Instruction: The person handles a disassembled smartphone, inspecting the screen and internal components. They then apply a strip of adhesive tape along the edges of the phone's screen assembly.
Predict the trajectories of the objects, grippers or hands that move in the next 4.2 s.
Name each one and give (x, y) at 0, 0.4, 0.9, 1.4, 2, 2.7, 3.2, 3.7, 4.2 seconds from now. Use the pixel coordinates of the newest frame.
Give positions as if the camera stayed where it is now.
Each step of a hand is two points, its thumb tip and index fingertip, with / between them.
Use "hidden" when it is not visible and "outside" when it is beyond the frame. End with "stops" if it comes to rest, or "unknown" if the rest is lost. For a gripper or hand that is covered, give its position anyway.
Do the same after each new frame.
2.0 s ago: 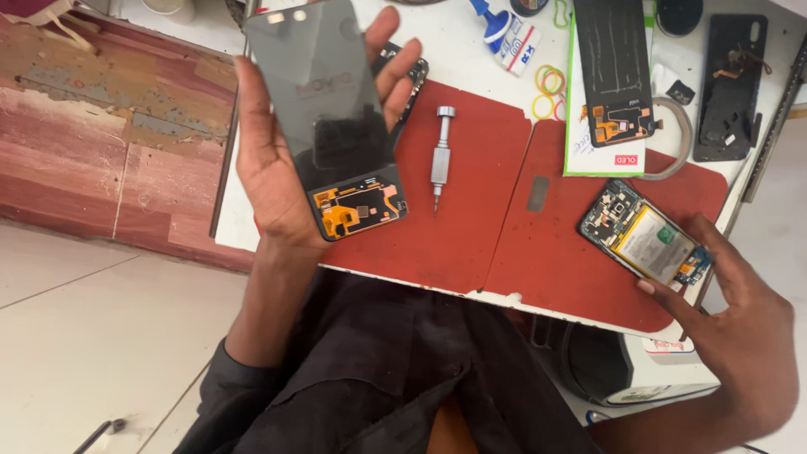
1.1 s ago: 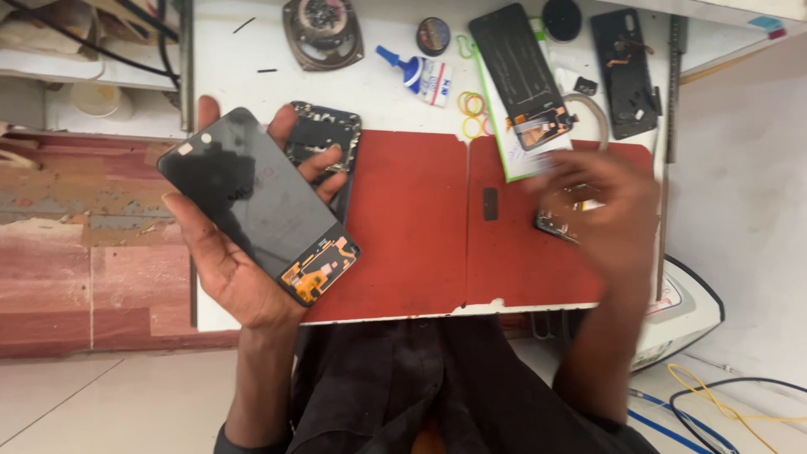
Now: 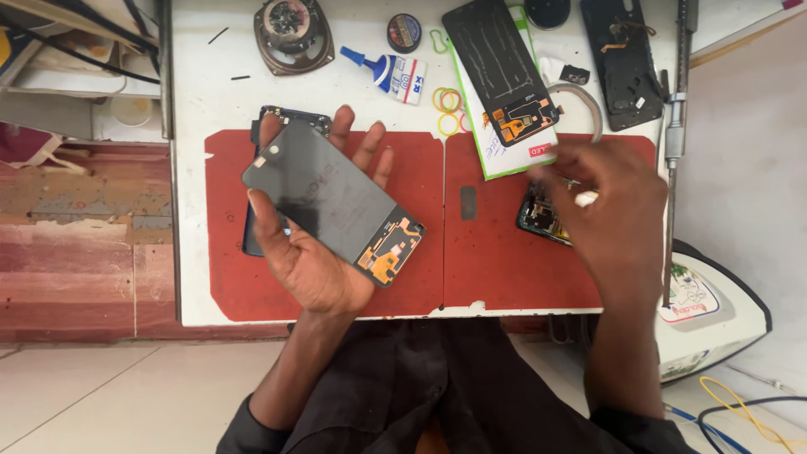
glossy black phone screen with orange flex cable: (333, 202) (317, 207) (327, 215) (314, 231) (285, 224) (221, 233) (271, 237) (257, 224) (265, 223)
thin roll of adhesive tape: (567, 120) (568, 126) (673, 172) (595, 107) (706, 97) (517, 262) (525, 134) (541, 135) (533, 138)
green and white screen package: (504, 116) (504, 116) (504, 116) (497, 104) (528, 78) (399, 247) stops
left hand: (245, 201)/(271, 126) (244, 204)/(261, 129) (254, 201)/(279, 144) (235, 217)/(256, 155) (200, 214)/(230, 158) (117, 240)/(151, 192) (175, 221)/(220, 171) (158, 213)/(200, 156) (168, 210)/(209, 152)
right hand: (539, 179)/(557, 159) (602, 158)/(584, 151) (713, 142)/(700, 155) (486, 165)/(523, 137) (612, 163)/(620, 144) (478, 294)/(501, 273) (466, 204)/(469, 181) (485, 195)/(483, 183) (464, 213)/(472, 194)

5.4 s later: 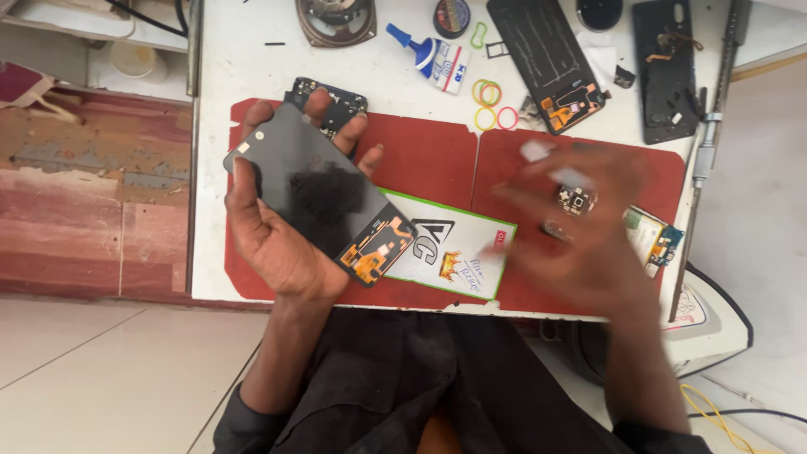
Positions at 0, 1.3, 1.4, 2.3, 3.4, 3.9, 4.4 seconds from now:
glossy black phone screen with orange flex cable: (319, 193) (351, 201) (347, 197) (411, 208) (434, 221) stops
thin roll of adhesive tape: (555, 164) (554, 161) (553, 158) (542, 180) (556, 168) (564, 157) (578, 169)
green and white screen package: (435, 243) (455, 220) (452, 223) (483, 233) (421, 226) stops
left hand: (231, 167)/(272, 113) (253, 183)/(280, 109) (249, 181)/(277, 106) (331, 222)/(347, 125) (370, 267)/(367, 178) (360, 260)/(365, 186) (388, 252)/(370, 180)
right hand: (490, 253)/(504, 191) (467, 277)/(484, 193) (464, 279)/(478, 194) (451, 289)/(469, 202) (484, 289)/(481, 207) (476, 287)/(482, 199) (527, 215)/(527, 173)

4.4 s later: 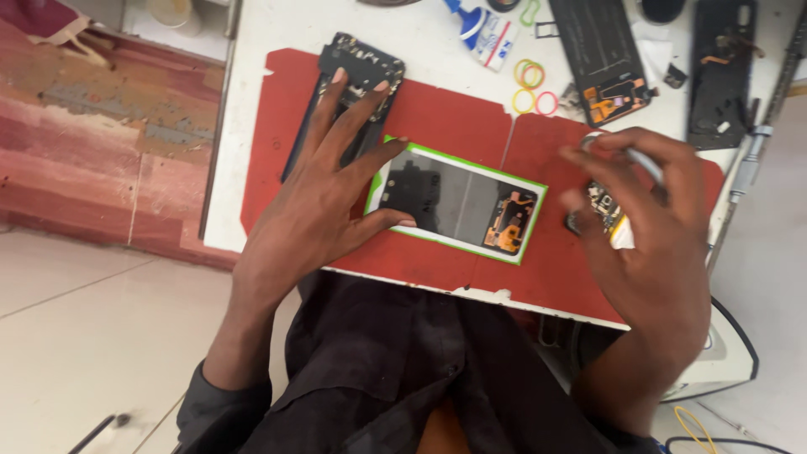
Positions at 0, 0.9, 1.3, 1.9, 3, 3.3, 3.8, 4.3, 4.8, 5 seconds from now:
glossy black phone screen with orange flex cable: (456, 202) (439, 202) (435, 202) (454, 221) (447, 209) (440, 204) (437, 202) (436, 202) (420, 221) (416, 223)
thin roll of adhesive tape: (624, 161) (525, 102) stops
green and white screen package: (451, 202) (391, 210) stops
left hand: (411, 226)/(403, 149) (414, 161)/(402, 144) (418, 167)/(400, 148) (430, 202)/(414, 170) (449, 145)/(420, 80) (449, 146)/(421, 90) (456, 150)/(425, 92) (446, 142)/(421, 94) (429, 157)/(428, 102) (435, 160)/(439, 104)
right hand: (562, 203)/(570, 158) (440, 256)/(466, 172) (436, 259)/(464, 173) (475, 234)/(480, 210) (479, 220)/(478, 187) (466, 215)/(471, 182) (461, 215)/(469, 181) (460, 213)/(466, 180) (494, 184)/(489, 131) (481, 190)/(477, 131)

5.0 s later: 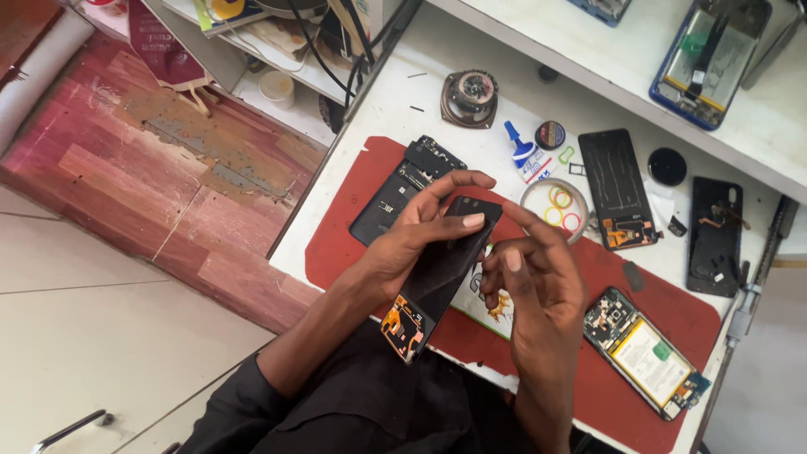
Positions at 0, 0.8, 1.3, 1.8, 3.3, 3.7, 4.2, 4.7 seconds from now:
glossy black phone screen with orange flex cable: (441, 275) (444, 269) (478, 246) (471, 241) (504, 249) (517, 251) (507, 245) (508, 250)
left hand: (477, 224)/(487, 186) (473, 209)/(475, 180) (439, 171)/(466, 171) (445, 202)/(450, 187) (83, 46)/(107, 44) (284, 84)/(303, 89) (302, 92)/(320, 96) (270, 78)/(292, 81)
right hand: (508, 255)/(511, 213) (498, 264)/(492, 258) (496, 266)/(498, 254) (476, 256)/(479, 239) (517, 259)/(515, 242) (530, 256)/(529, 239) (516, 245)/(518, 231) (520, 251)/(522, 235)

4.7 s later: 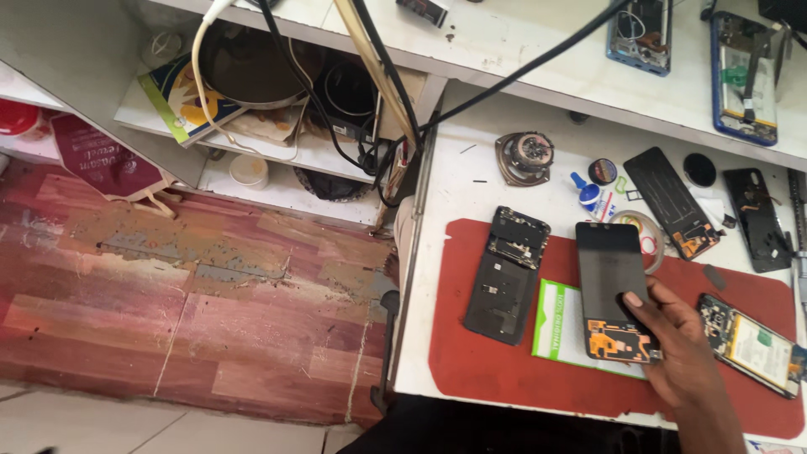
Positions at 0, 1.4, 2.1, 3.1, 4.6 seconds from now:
glossy black phone screen with orange flex cable: (614, 291) (622, 354) (613, 346) (627, 351) (688, 380)
small metal razor blade piece: hidden hidden (669, 325) (692, 318) (704, 322)
left hand: (365, 211)/(383, 206) (598, 285)/(666, 300) (590, 290)/(644, 282) (616, 297)/(658, 300) (707, 343)/(702, 301)
right hand: (632, 293)/(618, 273) (685, 341)/(670, 320) (664, 336)/(670, 331) (712, 339)/(704, 314) (729, 334)/(724, 326)

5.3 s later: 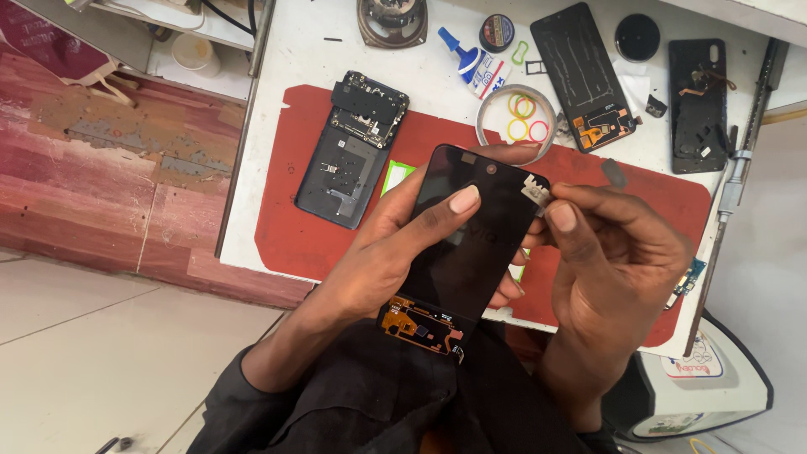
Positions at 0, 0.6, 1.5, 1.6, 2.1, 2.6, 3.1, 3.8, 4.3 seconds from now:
left hand: (471, 191)/(522, 154) (468, 188)/(513, 161) (472, 194)/(512, 157) (472, 194)/(512, 157) (470, 193)/(510, 154) (473, 194)/(512, 157) (466, 190)/(510, 158) stops

